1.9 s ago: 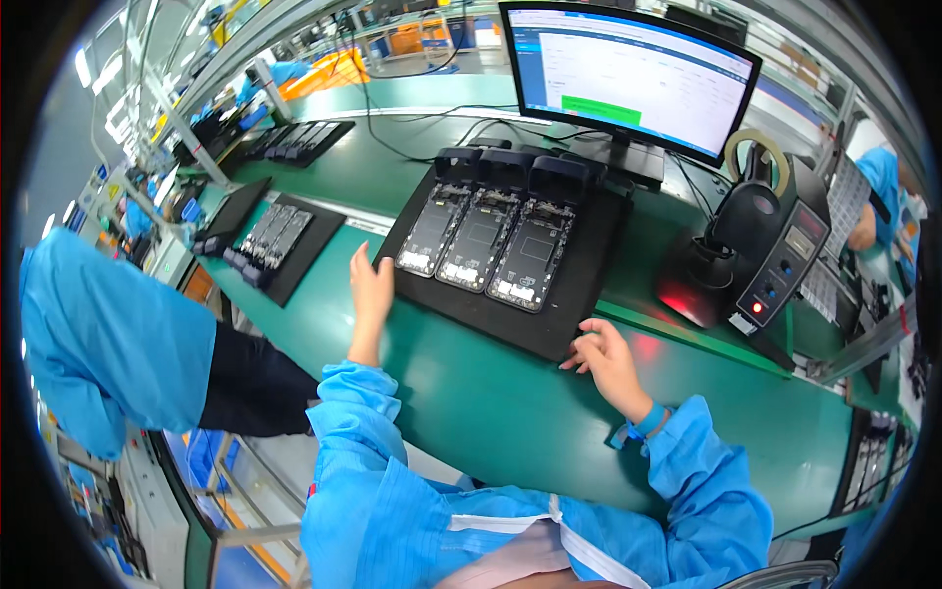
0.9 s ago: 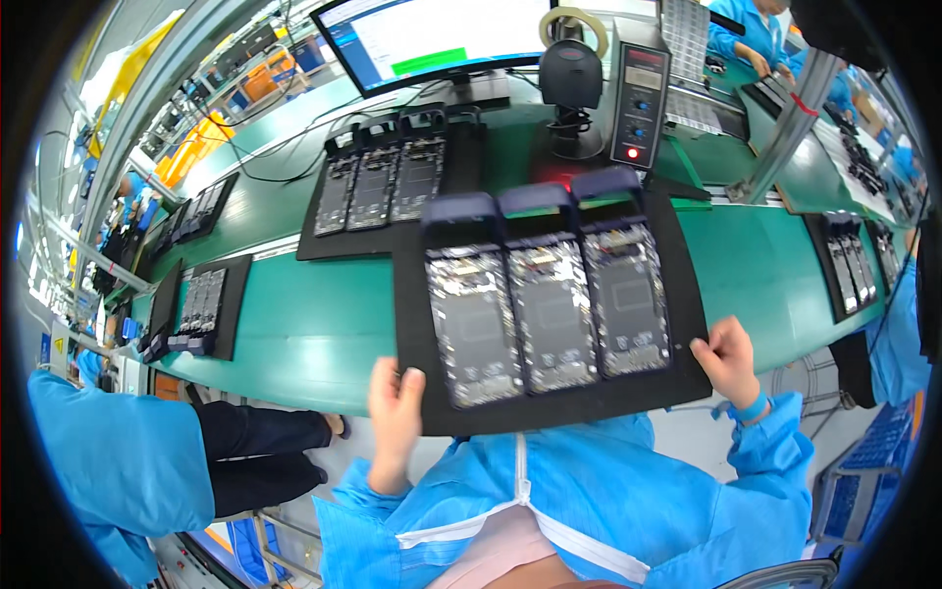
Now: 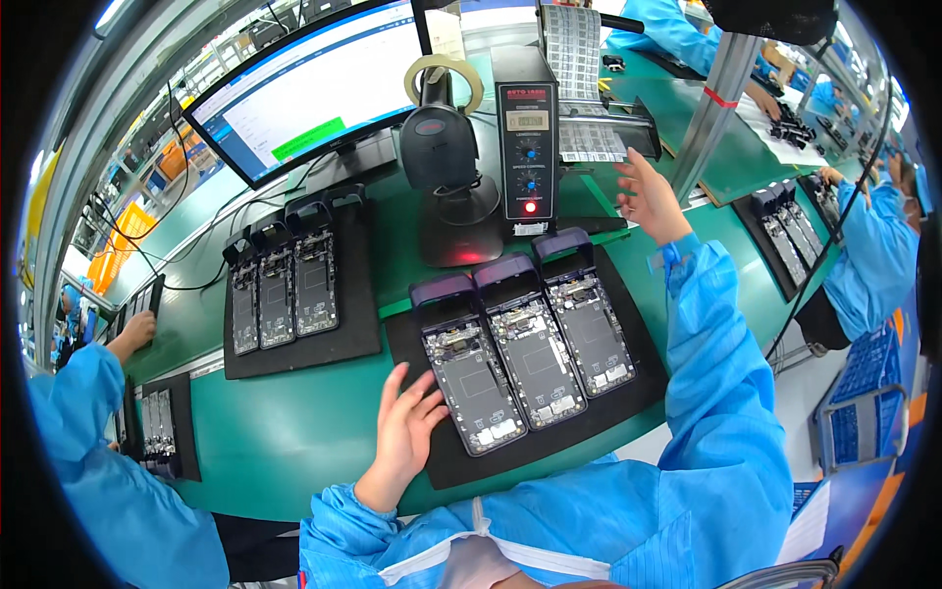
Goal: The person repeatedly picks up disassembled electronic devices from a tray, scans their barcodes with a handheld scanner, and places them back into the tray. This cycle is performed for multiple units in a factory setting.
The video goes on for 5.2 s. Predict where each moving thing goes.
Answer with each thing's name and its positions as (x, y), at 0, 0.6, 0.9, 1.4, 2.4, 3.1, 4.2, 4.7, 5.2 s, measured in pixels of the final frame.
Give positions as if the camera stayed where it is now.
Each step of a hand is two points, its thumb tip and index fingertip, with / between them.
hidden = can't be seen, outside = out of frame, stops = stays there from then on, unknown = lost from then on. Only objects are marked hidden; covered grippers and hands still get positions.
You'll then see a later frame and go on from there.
open purple handheld device: (468, 368) (398, 305) (372, 238) (416, 314) (447, 334) (442, 387) stops
open purple handheld device: (531, 346) (531, 346) (531, 346) (531, 346) (531, 346) (531, 346) (370, 243) (478, 308) (502, 346)
small white barcode label: hidden (480, 194) (549, 186) (502, 328) (481, 345) (416, 308) stops
small white barcode label: hidden hidden hidden hidden hidden hidden (563, 207) (513, 305) (483, 295)
left hand: (418, 391)/(408, 365) (397, 315)/(407, 293) (385, 235)/(390, 227) (437, 350)/(429, 327) (452, 361)/(432, 322) (500, 409)/(453, 351) (388, 240)/(398, 228) (510, 348)/(501, 326) (531, 379)/(518, 344)
right hand: (628, 155)/(618, 170) (488, 205)/(483, 212) (548, 161)/(546, 186) (457, 374)/(459, 321) (462, 308)/(498, 279) (596, 156)/(591, 167) (566, 169)/(567, 197) (495, 343)/(505, 291) (556, 244)/(558, 233)

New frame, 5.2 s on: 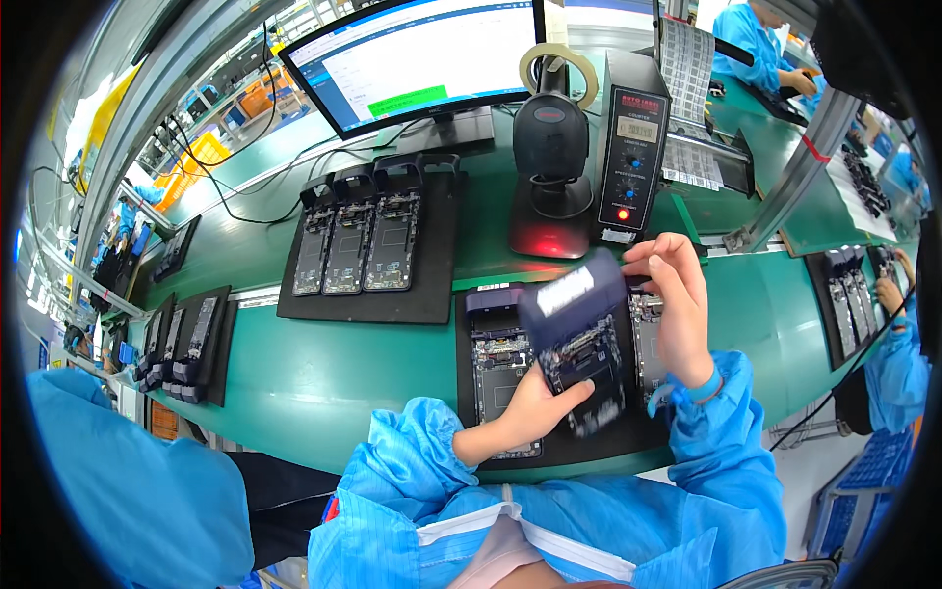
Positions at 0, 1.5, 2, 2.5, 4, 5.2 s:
open purple handheld device: (577, 346) (580, 372) stops
open purple handheld device: (648, 339) (469, 357) (466, 209) (551, 332) (239, 321) (228, 328)
small white barcode label: hidden (669, 199) (659, 223) (615, 363) (151, 340) hidden
left hand: (589, 384)/(585, 346) (477, 377)/(490, 355) (482, 208)/(498, 202) (541, 345)/(542, 296) (271, 342)/(229, 295) (237, 366)/(222, 298)
right hand: (650, 260)/(654, 249) (678, 188)/(668, 192) (667, 181)/(664, 216) (583, 421)/(599, 340) outside unknown

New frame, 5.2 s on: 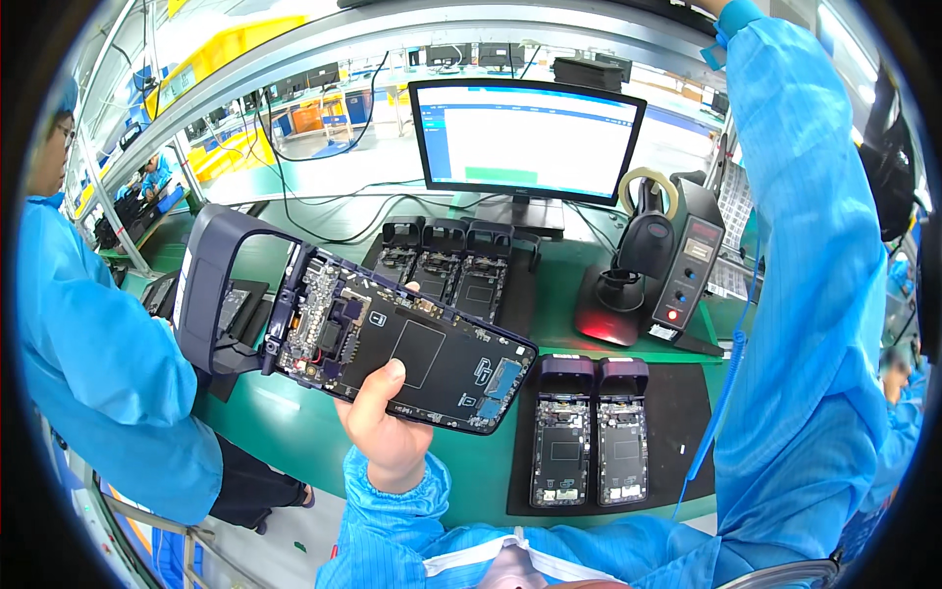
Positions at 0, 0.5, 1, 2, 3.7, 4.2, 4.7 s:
black foam tray: (611, 439) (611, 439) (611, 439) (612, 427) (713, 420) (748, 411) (802, 397)
open purple handheld device: (561, 434) (561, 434) (561, 434) (561, 434) (692, 434) (734, 417) (789, 391)
open purple handheld device: (623, 434) (623, 434) (623, 434) (623, 434) (718, 428) (755, 416) (808, 395)
open purple handheld device: (361, 327) (556, 358) (674, 429) (667, 439) (745, 418) (780, 409) (827, 396)
small white barcode label: hidden hidden (672, 353) (666, 371) hidden hidden hidden
left hand: (389, 367)/(374, 295) (569, 401)/(581, 359) (676, 416)/(665, 412) (539, 495)/(532, 446) (612, 484)/(623, 454) (540, 441)/(561, 433) (396, 415)/(400, 408)

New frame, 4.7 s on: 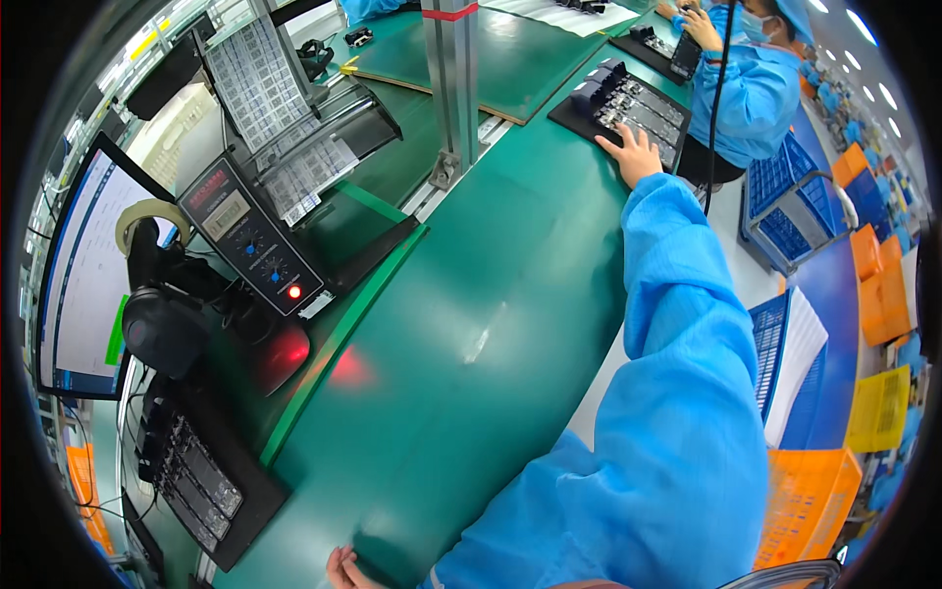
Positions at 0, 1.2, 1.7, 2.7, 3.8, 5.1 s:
black foam tray: (206, 479) (210, 475) (317, 529) (399, 467) stops
open purple handheld device: (177, 501) (177, 517) (273, 584) (347, 489) (228, 499) (294, 481)
open purple handheld device: (188, 483) (188, 477) (291, 541) (351, 497) stops
open purple handheld device: (203, 464) (200, 440) (313, 476) (419, 394) stops
small white barcode label: hidden hidden hidden hidden (307, 385) (333, 431)
left hand: (347, 561)/(341, 550) (186, 531)/(196, 536) outside (381, 496)/(362, 469) (282, 480)/(259, 461) (340, 461)/(287, 444)
right hand: (626, 154)/(599, 136) (264, 455)/(260, 432) (436, 466)/(408, 429) (335, 180)/(337, 193) (273, 493)/(247, 452) (292, 536)/(249, 476)

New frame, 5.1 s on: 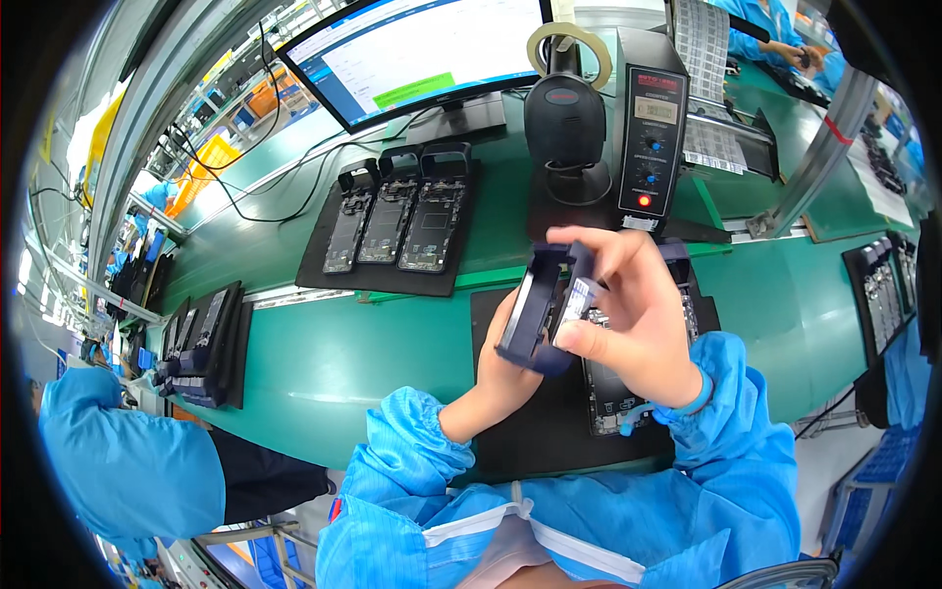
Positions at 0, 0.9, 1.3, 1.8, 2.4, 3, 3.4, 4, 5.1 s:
open purple handheld device: (542, 309) (511, 368) stops
open purple handheld device: (611, 390) (611, 390) (598, 370) (485, 203) (577, 296) (586, 366) (597, 382) stops
open purple handheld device: (680, 287) (680, 287) (680, 287) (680, 287) (680, 287) (680, 287) (714, 336) (605, 339) (470, 243)
small white barcode label: (574, 311) (493, 278) stops
small white barcode label: hidden hidden (573, 185) (698, 192) (607, 311) (589, 268) stops
small white barcode label: hidden hidden hidden hidden hidden hidden hidden (688, 159) (693, 220)
left hand: (563, 333)/(541, 285) (587, 369)/(563, 313) (599, 381)/(604, 345) (481, 217)/(488, 207) (591, 321)/(570, 275) (572, 373)/(560, 328) (596, 404)/(579, 329) (588, 372)/(595, 342) (524, 271)/(524, 247)
right hand: (566, 333)/(589, 264) (740, 161)/(731, 174) (594, 206)/(582, 197) (714, 154)/(705, 179) (589, 342)/(621, 297) (685, 234)/(692, 231) (665, 265)/(666, 235) (711, 160)/(712, 173) (674, 239)/(686, 218)

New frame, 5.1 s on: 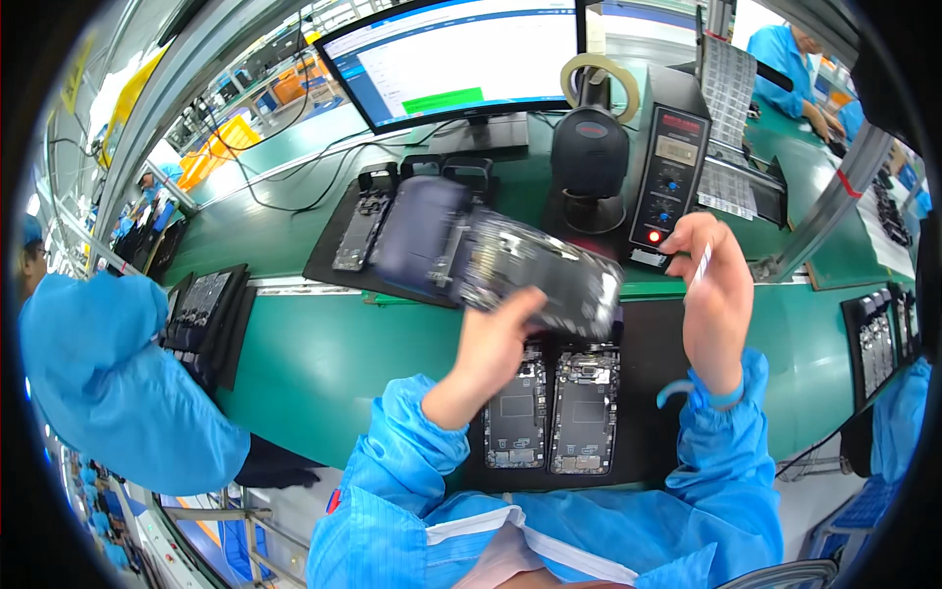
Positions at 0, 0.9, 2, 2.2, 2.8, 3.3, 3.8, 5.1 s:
black foam tray: (589, 398) (589, 398) (589, 398) (589, 398) (608, 408) (794, 416) (864, 309) (878, 370)
open purple handheld device: (514, 405) (514, 405) (514, 405) (514, 405) (541, 406) (781, 375) (852, 265) hidden
open purple handheld device: (584, 405) (584, 405) (584, 405) (584, 405) (593, 395) (833, 425) (870, 293) hidden
open purple handheld device: (500, 262) (617, 378) (675, 390) (672, 388) (670, 398) (828, 455) (883, 324) hidden
small white barcode label: (503, 294) (503, 294) (503, 294) (503, 294) (540, 318) hidden hidden hidden
small white barcode label: (591, 298) (591, 298) (591, 298) (591, 298) (610, 315) hidden hidden hidden
small white barcode label: (704, 262) (665, 414) (692, 305) (689, 308) (673, 312) hidden hidden hidden
left hand: (536, 292)/(538, 268) (601, 394)/(603, 314) (496, 435)/(474, 390) (497, 436)/(478, 391) (485, 452)/(487, 402) (715, 371)/(719, 336) (805, 291)/(805, 288) (496, 425)/(511, 414)
right hand: (684, 278)/(697, 259) (633, 443)/(677, 377) (704, 407)/(709, 387) (697, 407)/(704, 386) (726, 400)/(722, 378) (827, 484)/(836, 462) (889, 360)/(892, 353) (606, 310)/(593, 312)

